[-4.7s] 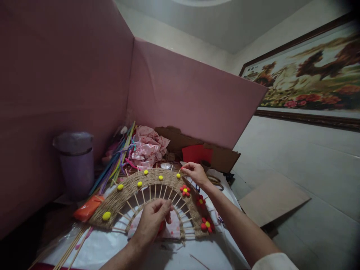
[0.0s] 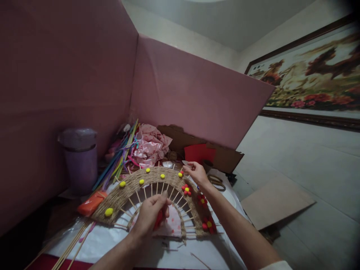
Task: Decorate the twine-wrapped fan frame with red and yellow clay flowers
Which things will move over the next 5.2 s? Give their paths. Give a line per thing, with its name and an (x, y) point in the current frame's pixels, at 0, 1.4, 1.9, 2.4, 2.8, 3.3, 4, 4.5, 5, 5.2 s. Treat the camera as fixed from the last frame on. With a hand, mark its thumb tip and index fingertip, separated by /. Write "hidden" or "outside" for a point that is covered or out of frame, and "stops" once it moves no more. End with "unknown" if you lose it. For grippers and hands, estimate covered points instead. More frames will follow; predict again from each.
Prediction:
red clay lump: (159, 218) (169, 209) (169, 208) (169, 211) (167, 212) (168, 218) (165, 221) (165, 219) (167, 222) (167, 222)
small red clay petal: hidden hidden hidden hidden (183, 203) (179, 207) (178, 209) (178, 206) (179, 209) hidden
left hand: (169, 192)/(170, 204) (179, 206)/(171, 206) (176, 208)/(170, 207) (174, 211)/(169, 208) (175, 199)/(172, 203) (179, 202)/(176, 213) (180, 204)/(174, 215) (178, 201)/(173, 214) (179, 203)/(175, 216) (180, 203)/(175, 217)
right hand: (185, 165)/(187, 163) (178, 211)/(176, 212) (174, 212)/(172, 212) (174, 214)/(174, 217) (188, 199)/(182, 202) (177, 210)/(181, 206) (177, 212)/(176, 205) (180, 208)/(177, 204) (181, 206)/(179, 209) (180, 208)/(178, 211)

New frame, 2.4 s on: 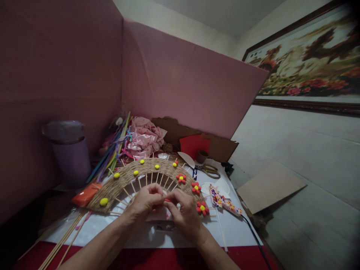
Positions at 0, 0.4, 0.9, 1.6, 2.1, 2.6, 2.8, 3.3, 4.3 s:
red clay lump: (161, 198) (159, 198) (160, 204) (156, 207) (157, 205) (158, 208) stops
small red clay petal: hidden (174, 189) (170, 194) (170, 195) (169, 193) (170, 196) hidden hidden hidden
left hand: (166, 198)/(161, 195) (166, 187)/(164, 190) (170, 189)/(168, 199) (170, 191)/(166, 201) (169, 188)/(165, 200) (170, 189)/(166, 202) (171, 190)/(167, 203) (170, 193)/(165, 202) (170, 197)/(166, 203)
right hand: (166, 200)/(166, 203) (178, 186)/(174, 189) (168, 196)/(172, 193) (169, 198)/(167, 192) (171, 194)/(168, 191) (172, 193)/(170, 195) (171, 194)/(169, 198) (171, 197)/(168, 198) (172, 201)/(166, 200)

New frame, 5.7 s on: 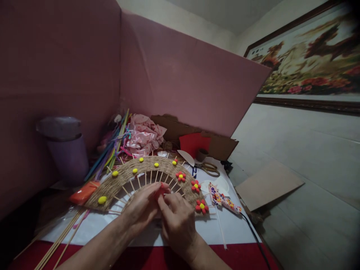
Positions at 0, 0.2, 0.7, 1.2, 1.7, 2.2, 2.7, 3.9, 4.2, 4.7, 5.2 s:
red clay lump: (163, 191) (161, 194) (161, 202) (161, 203) (162, 202) (158, 200) (155, 195) (158, 193) (159, 203) (159, 203) (155, 205)
left hand: (162, 185)/(167, 187) (166, 186)/(167, 187) (171, 191)/(175, 196) (172, 192)/(177, 197) (171, 191)/(169, 201) (168, 186)/(171, 190) (168, 194)/(167, 184) (168, 194)/(165, 181) (170, 188)/(171, 193) (169, 186)/(168, 196) (168, 186)/(168, 194)
right hand: (164, 210)/(157, 194) (168, 208)/(159, 195) (171, 195)/(167, 193) (174, 194)/(168, 193) (173, 193)/(169, 192) (177, 191)/(174, 192) (175, 195)/(173, 195) (174, 197)/(171, 195) (175, 196)/(170, 191) stops

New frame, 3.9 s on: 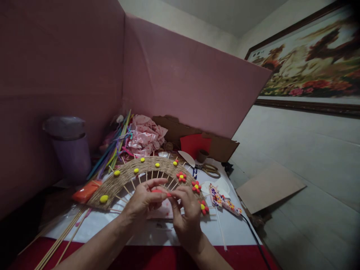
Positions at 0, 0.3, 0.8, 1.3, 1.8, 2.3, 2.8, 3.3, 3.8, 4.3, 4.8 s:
red clay lump: (159, 193) (160, 202) (160, 203) (156, 205) (154, 204) (153, 205) (152, 207) (152, 207) (153, 209) (152, 207) (152, 194)
small red clay petal: hidden hidden hidden (166, 190) (164, 188) (164, 189) (167, 189) (165, 188) (168, 191) (167, 190) (167, 178)
left hand: (169, 194)/(166, 181) (170, 188)/(172, 193) (170, 186)/(169, 196) (169, 186)/(168, 194) (166, 183)/(168, 187) (166, 185)/(168, 187) (168, 188)/(168, 187) (169, 190)/(168, 185) (170, 192)/(171, 187) (169, 190)/(169, 187) (168, 179)/(168, 175)
right hand: (175, 197)/(172, 195) (176, 195)/(171, 191) (176, 196)/(170, 190) (177, 195)/(172, 191) (178, 196)/(172, 191) (178, 196)/(172, 192) (178, 196)/(172, 193) (179, 196)/(172, 193) (178, 196)/(172, 192) (190, 178)/(184, 177) (197, 166)/(193, 170)

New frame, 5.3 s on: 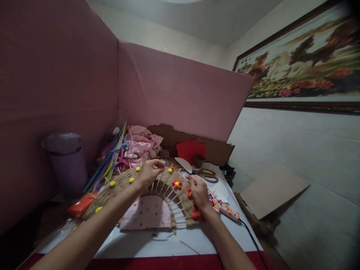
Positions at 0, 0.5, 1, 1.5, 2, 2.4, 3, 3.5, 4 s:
left hand: (166, 167)/(165, 168) (167, 165)/(168, 167) (167, 166)/(169, 167) (166, 167)/(170, 169) (160, 164)/(166, 163) (176, 215)/(179, 216) (175, 216)/(174, 216) stops
right hand: (190, 176)/(186, 182) (189, 176)/(185, 182) (189, 176)/(185, 182) (189, 176)/(185, 181) (191, 172)/(187, 176) (170, 161)/(170, 166) (166, 168)/(172, 173) (164, 167)/(171, 172) (165, 168)/(167, 167)

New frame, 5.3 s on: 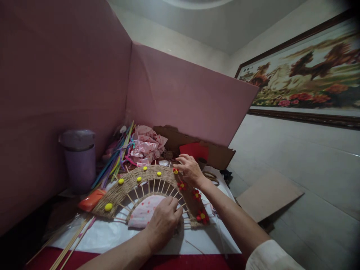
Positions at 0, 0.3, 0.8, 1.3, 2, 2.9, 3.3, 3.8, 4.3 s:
red clay lump: hidden hidden (165, 199) (173, 199) (173, 199) (170, 199) (168, 198) (168, 201) (167, 201)
left hand: (179, 213)/(180, 215) (179, 214)/(180, 215) (169, 186)/(171, 184) (179, 198)/(179, 196) (178, 198)/(177, 198) (176, 201)/(173, 199) (178, 200)/(174, 197) (177, 201)/(175, 203) (175, 204)/(171, 200)
right hand: (179, 172)/(173, 168) (183, 169)/(176, 166) (179, 195)/(175, 193) (180, 207)/(177, 206) (179, 205)/(175, 203) (175, 206)/(174, 203) (180, 205)/(175, 205) (178, 205)/(174, 204) (177, 208)/(173, 209)

